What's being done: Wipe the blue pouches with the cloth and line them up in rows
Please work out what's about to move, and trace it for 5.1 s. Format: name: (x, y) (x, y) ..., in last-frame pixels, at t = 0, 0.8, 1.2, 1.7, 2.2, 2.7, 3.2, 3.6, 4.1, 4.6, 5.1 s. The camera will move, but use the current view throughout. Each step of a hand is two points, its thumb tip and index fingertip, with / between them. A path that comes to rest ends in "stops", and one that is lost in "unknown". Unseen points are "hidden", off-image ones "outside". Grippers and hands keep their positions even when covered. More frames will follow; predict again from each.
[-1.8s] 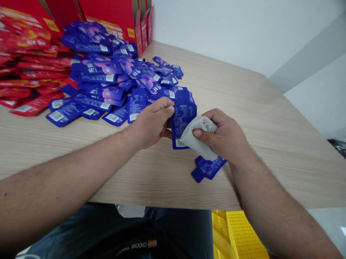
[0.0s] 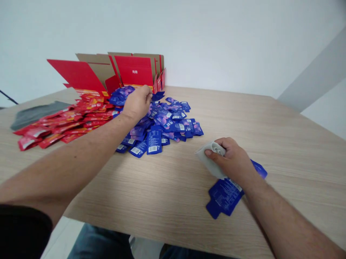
folded white cloth: (211, 158) (213, 155) (224, 144) (226, 141) (227, 140) (225, 142) (218, 154) (204, 159) (197, 169) (200, 159) (200, 160)
blue pouch with plum print: (225, 196) (225, 196) (225, 196) (236, 194) (226, 194) (198, 162) (198, 170) (194, 172) (193, 172) (193, 175) (191, 179)
left hand: (149, 96)/(151, 97) (166, 132)/(169, 132) (189, 172)/(193, 172) (234, 210)/(216, 181) (203, 194)/(206, 176) (190, 148)/(184, 151) (190, 156)/(191, 158) (192, 149)/(189, 157) (191, 151)/(188, 157) (190, 151)/(188, 157) (190, 156)/(192, 160)
right hand: (206, 150)/(211, 150) (208, 148)/(213, 148) (221, 136)/(225, 137) (226, 132)/(230, 133) (226, 132)/(230, 133) (222, 134)/(226, 135) (212, 145)/(218, 144) (195, 153)/(204, 150) (191, 166)/(194, 160) (195, 157)/(198, 153) (196, 159)/(198, 154)

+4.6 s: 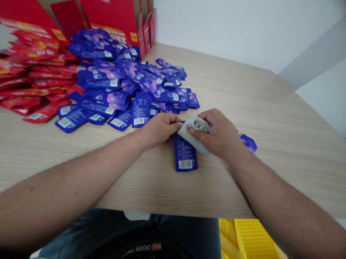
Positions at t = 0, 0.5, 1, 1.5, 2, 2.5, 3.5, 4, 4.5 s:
folded white cloth: (194, 133) (194, 134) (197, 131) (191, 136) (177, 160) (190, 155) (197, 157) (195, 147) (195, 143)
blue pouch with plum print: (185, 150) (182, 154) (183, 158) (182, 150) (180, 137) (182, 138) (170, 136) (177, 132) (181, 132)
left hand: (183, 125)/(181, 131) (183, 130)/(184, 135) (185, 133)/(183, 138) (183, 122)/(181, 128) (182, 123)/(180, 128) (179, 119)/(179, 122) (179, 104)/(176, 109) (178, 109)/(180, 107) (178, 114)/(174, 118)
right hand: (189, 131)/(193, 126) (189, 133)/(192, 128) (193, 126)/(196, 122) (185, 134)/(188, 129) (179, 156)/(174, 148) (189, 155)/(182, 150) (195, 150)/(185, 147) (188, 143)/(184, 139) (184, 140)/(188, 133)

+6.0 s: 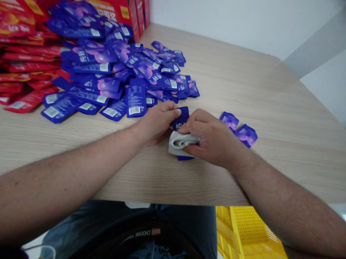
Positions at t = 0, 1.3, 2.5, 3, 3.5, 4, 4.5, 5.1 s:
folded white cloth: (181, 144) (196, 130) (206, 117) (200, 121) (200, 121) (245, 87) (242, 86) (237, 89)
blue pouch with plum print: (182, 129) (175, 124) (170, 99) (133, 36) hidden hidden hidden hidden
blue pouch with plum print: (228, 122) (228, 122) (228, 122) (228, 122) (228, 122) (228, 122) (244, 129) (237, 133)
left hand: (182, 114)/(178, 115) (173, 102)/(170, 102) (161, 75)/(153, 83) (122, 19)/(118, 15) (117, 33)/(110, 31) (201, 121)/(198, 118) (224, 135)/(208, 119) (193, 125)/(194, 126)
right hand: (184, 141)/(177, 136) (190, 131)/(190, 123) (201, 107)/(205, 108) (194, 114)/(196, 113) (195, 113)/(197, 112) (250, 77)/(256, 79) (247, 78)/(252, 79) (242, 80)/(247, 81)

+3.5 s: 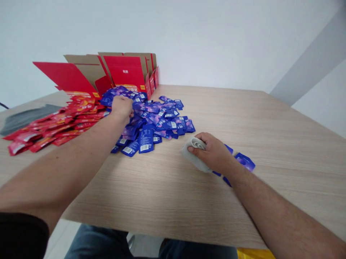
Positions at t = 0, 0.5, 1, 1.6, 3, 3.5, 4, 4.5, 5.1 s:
folded white cloth: (195, 153) (229, 123) (227, 122) (224, 125) (205, 143) (203, 145) (206, 144) (192, 153) (188, 183)
blue pouch with plum print: (225, 155) (225, 155) (228, 157) (210, 160) (184, 163) (185, 162) (183, 159) (184, 167) (177, 160)
left hand: (138, 102)/(134, 103) (198, 152)/(196, 149) (224, 164)/(208, 149) (191, 156)/(193, 157) (180, 148)/(179, 151) (180, 154)/(182, 146) (180, 145)/(180, 150) (181, 147)/(180, 151) (179, 146)/(179, 149)
right hand: (190, 147)/(193, 145) (230, 117)/(235, 117) (228, 117)/(233, 117) (225, 119)/(229, 118) (201, 138)/(207, 134) (199, 139)/(204, 136) (198, 138)/(204, 135) (187, 154)/(189, 149) (189, 180)/(182, 177)

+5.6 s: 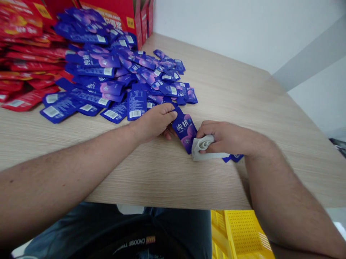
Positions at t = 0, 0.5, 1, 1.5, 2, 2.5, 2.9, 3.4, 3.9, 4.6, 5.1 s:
folded white cloth: (204, 148) (192, 130) (193, 122) (200, 149) (195, 139) (186, 145) (189, 132) (190, 139) (194, 139) (222, 105) (223, 106)
blue pouch with plum print: (185, 131) (186, 142) (188, 142) (177, 139) (186, 130) (183, 135) (189, 147) (179, 130) (179, 132) (187, 139) (179, 104)
left hand: (177, 116)/(178, 118) (180, 118)/(179, 121) (182, 119)/(179, 122) (183, 105)/(177, 112) (183, 111)/(181, 116) (183, 121)/(181, 122) (183, 122)/(181, 121) (175, 114)/(175, 112) (178, 115)/(178, 115) (183, 118)/(176, 122) (173, 113)/(176, 114)
right hand: (198, 150)/(194, 145) (185, 131)/(186, 124) (192, 117)/(195, 114) (201, 140)/(191, 138) (187, 135)/(185, 131) (182, 138)/(186, 131) (183, 131)/(188, 125) (184, 143)/(186, 134) (189, 137)/(189, 129) (221, 99)/(226, 98) (223, 98)/(230, 98)

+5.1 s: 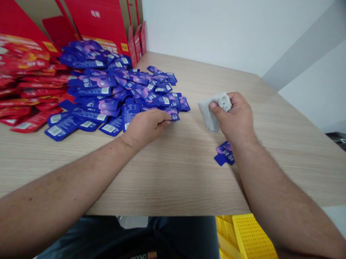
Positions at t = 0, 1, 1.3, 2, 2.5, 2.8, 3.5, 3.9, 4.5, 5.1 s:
folded white cloth: (212, 112) (236, 137) (223, 137) (214, 139) (212, 138) (214, 144) (208, 153) (205, 161) (195, 147) (184, 149)
blue pouch with plum print: (225, 153) (225, 153) (225, 153) (218, 165) (210, 161) (202, 159) (202, 170) (187, 161) (184, 155) (187, 158)
left hand: (166, 122)/(169, 122) (166, 131)/(175, 131) (194, 181)/(212, 175) (204, 216)/(220, 191) (201, 206)/(203, 180) (183, 162)/(182, 151) (181, 156)/(184, 148) (182, 140)/(181, 139) (181, 130)/(177, 138) (180, 130)/(179, 136)
right hand: (211, 105)/(218, 104) (221, 131)/(226, 131) (210, 133)/(214, 134) (202, 134)/(206, 135) (201, 134)/(206, 134) (202, 140)/(206, 139) (196, 150)/(195, 146) (195, 162)/(193, 156) (184, 141)/(187, 138) (179, 142)/(180, 136)

